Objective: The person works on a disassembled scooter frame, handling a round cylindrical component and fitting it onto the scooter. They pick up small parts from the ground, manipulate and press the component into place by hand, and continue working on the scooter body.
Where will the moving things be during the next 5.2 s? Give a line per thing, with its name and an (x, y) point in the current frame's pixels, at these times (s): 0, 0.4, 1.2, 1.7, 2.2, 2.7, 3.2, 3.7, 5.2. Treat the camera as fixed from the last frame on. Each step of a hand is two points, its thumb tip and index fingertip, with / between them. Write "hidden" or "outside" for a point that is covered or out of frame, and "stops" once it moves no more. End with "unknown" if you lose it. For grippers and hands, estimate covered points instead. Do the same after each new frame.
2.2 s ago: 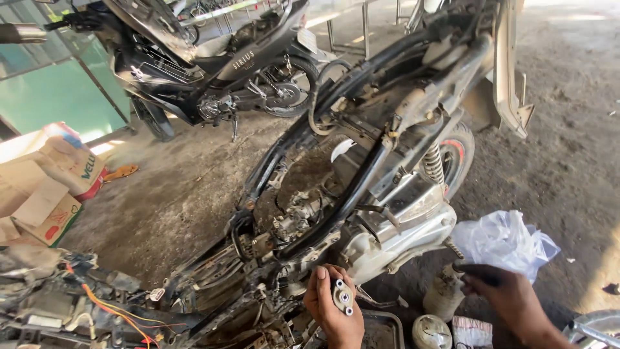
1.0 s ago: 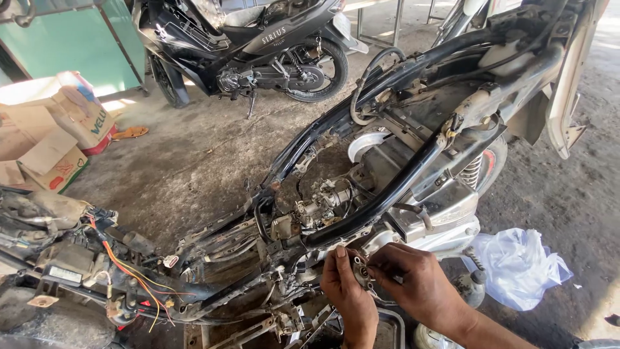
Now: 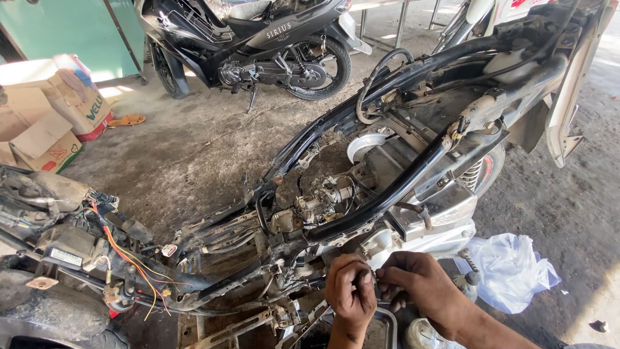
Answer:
cylindrical metal tensioner with oval flange: (373, 276) (369, 274) (365, 269) (374, 279) (375, 281) (374, 280) (375, 281) (379, 269) (377, 264)
left hand: (365, 266)/(363, 264) (358, 261)/(360, 264) (343, 255)/(358, 257) (358, 247)/(372, 254) (367, 250)/(381, 262) (364, 250)/(378, 255) (364, 249)/(376, 252) (363, 250)/(373, 248) (383, 268)/(378, 252)
right hand: (383, 273)/(379, 280) (380, 275)/(379, 279) (383, 279)/(378, 268) (391, 279)/(380, 265) (389, 279)/(381, 266) (389, 276)/(377, 261) (389, 280)/(379, 264) (396, 277)/(395, 264) (398, 275)/(400, 265)

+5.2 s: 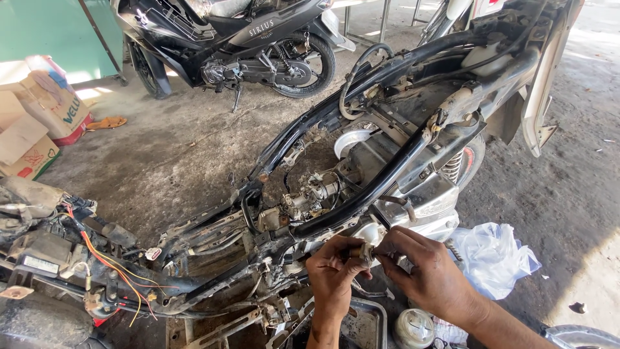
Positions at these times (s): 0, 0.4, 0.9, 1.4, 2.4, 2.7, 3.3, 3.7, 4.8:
cylindrical metal tensioner with oval flange: (361, 253) (363, 250) (365, 248) (362, 241) (360, 239) (360, 241) (358, 242) (359, 241) (355, 248)
left hand: (368, 257)/(363, 242) (368, 256)/(364, 240) (374, 267)/(360, 239) (370, 258)/(358, 224) (359, 251)/(347, 217) (364, 257)/(344, 217) (361, 249)/(353, 222) (363, 258)/(348, 220) (363, 265)/(343, 225)

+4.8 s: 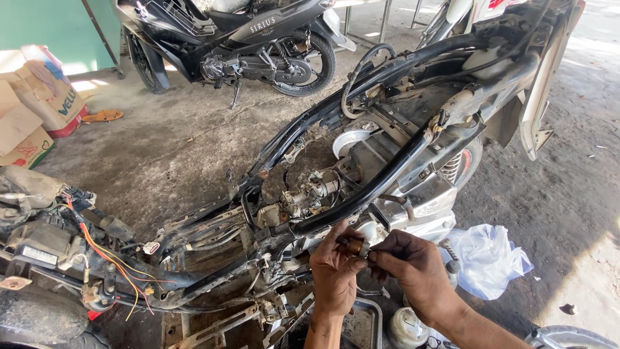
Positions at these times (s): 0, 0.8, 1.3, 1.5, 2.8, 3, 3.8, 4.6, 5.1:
left hand: (364, 263)/(344, 223) (359, 258)/(344, 223) (349, 251)/(346, 222) (345, 249)/(343, 228) (353, 252)/(343, 228) (351, 252)/(340, 228) (350, 251)/(340, 229) (348, 251)/(343, 231) (362, 254)/(349, 242)
right hand: (376, 255)/(375, 256) (378, 255)/(373, 253) (372, 258)/(369, 257) (369, 260)/(366, 259) (375, 254)/(373, 253) (375, 253)/(373, 253) (377, 251)/(373, 251) (372, 254)/(375, 245) (382, 245)/(381, 236)

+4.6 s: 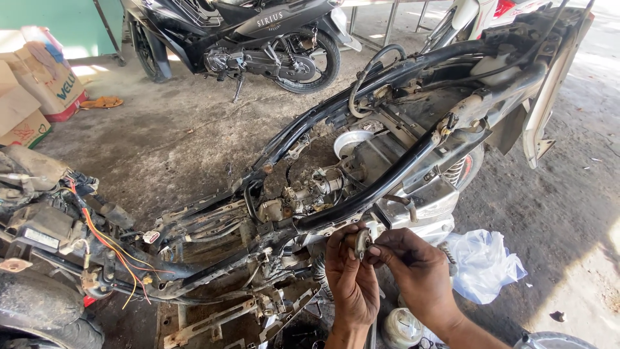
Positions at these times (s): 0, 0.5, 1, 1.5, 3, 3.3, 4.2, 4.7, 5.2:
cylindrical metal tensioner with oval flange: (360, 244) (367, 241) (380, 242) (391, 245) (486, 336) (488, 325) (376, 224) (380, 231) (390, 238)
small black rubber O-ring: hidden hidden hidden hidden hidden hidden (369, 243) (375, 241) (387, 244)
left hand: (353, 249)/(348, 229) (366, 253)/(354, 241) (381, 253)/(372, 245) (394, 257)/(382, 244) outside outside (381, 251)/(362, 221) (386, 245)/(365, 213) (401, 249)/(380, 213)
right hand: (376, 253)/(379, 245) (386, 245)/(386, 236) (387, 250)/(389, 244) (405, 247)/(404, 246) (503, 342)/(494, 336) (506, 331)/(495, 325) (391, 236)/(396, 226) (393, 238)/(389, 222) (409, 238)/(402, 228)

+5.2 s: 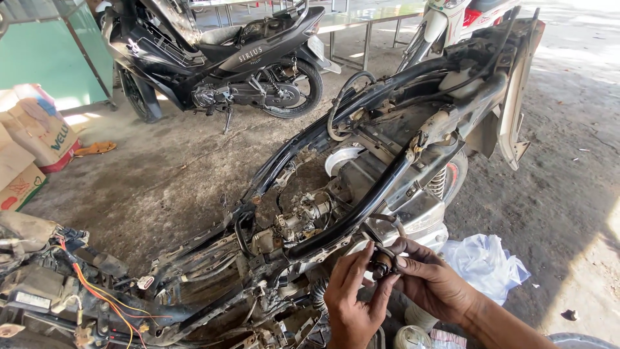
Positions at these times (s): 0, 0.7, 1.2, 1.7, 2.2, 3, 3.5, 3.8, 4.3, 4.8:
cylindrical metal tensioner with oval flange: (382, 262) (383, 260) (398, 264) (398, 263) (397, 269) (394, 263) (391, 262) (388, 258) (393, 253) (388, 252)
small black rubber O-ring: (378, 269) (381, 265) (398, 269) (397, 267) (396, 275) (394, 267) (389, 265) (384, 261) (363, 260) (360, 251)
left hand: (393, 273)/(368, 239) (394, 274)/(370, 240) (413, 285)/(381, 240) (412, 283)/(380, 241) (408, 280)/(379, 245) (407, 276)/(381, 242) (402, 275)/(382, 239) (397, 275)/(378, 238) (359, 267)/(351, 239) (357, 260)/(361, 252)
right hand: (401, 259)/(393, 249) (402, 257)/(393, 248) (414, 259)/(399, 247) (414, 258)/(397, 245) (411, 261)/(394, 250) (415, 261)/(397, 247) (411, 260)/(400, 247) (406, 258)/(399, 251) (410, 252)/(400, 247) (405, 254)/(396, 248)

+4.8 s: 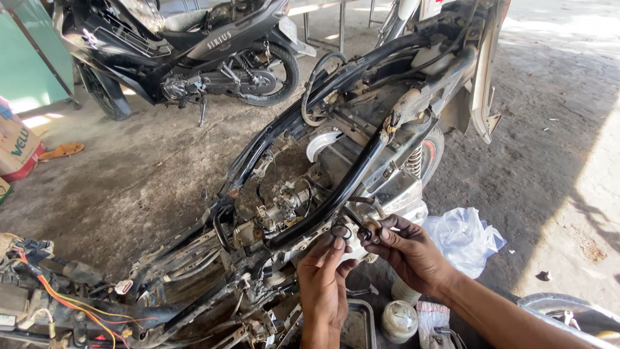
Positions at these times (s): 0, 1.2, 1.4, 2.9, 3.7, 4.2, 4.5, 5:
cylindrical metal tensioner with oval flange: (369, 232) (368, 228) (369, 231) (369, 250) (373, 249) (378, 251) (378, 249) (368, 248)
small black rubber O-ring: (341, 233) (364, 232) (365, 235) (369, 252) (373, 249) (378, 251) (378, 250) (368, 248)
left hand: (339, 242)/(342, 233) (371, 242)/(360, 224) (371, 242)/(356, 227) (388, 265)/(361, 229) (392, 262)/(362, 228) (397, 265)/(367, 228) (396, 263)/(367, 228) (386, 258)/(363, 226)
right hand: (385, 233)/(377, 227) (385, 230)/(379, 226) (386, 231)/(382, 227) (388, 246)/(378, 242) (391, 245)/(376, 237) (395, 246)/(375, 235) (396, 246)/(375, 238) (386, 243)/(377, 238)

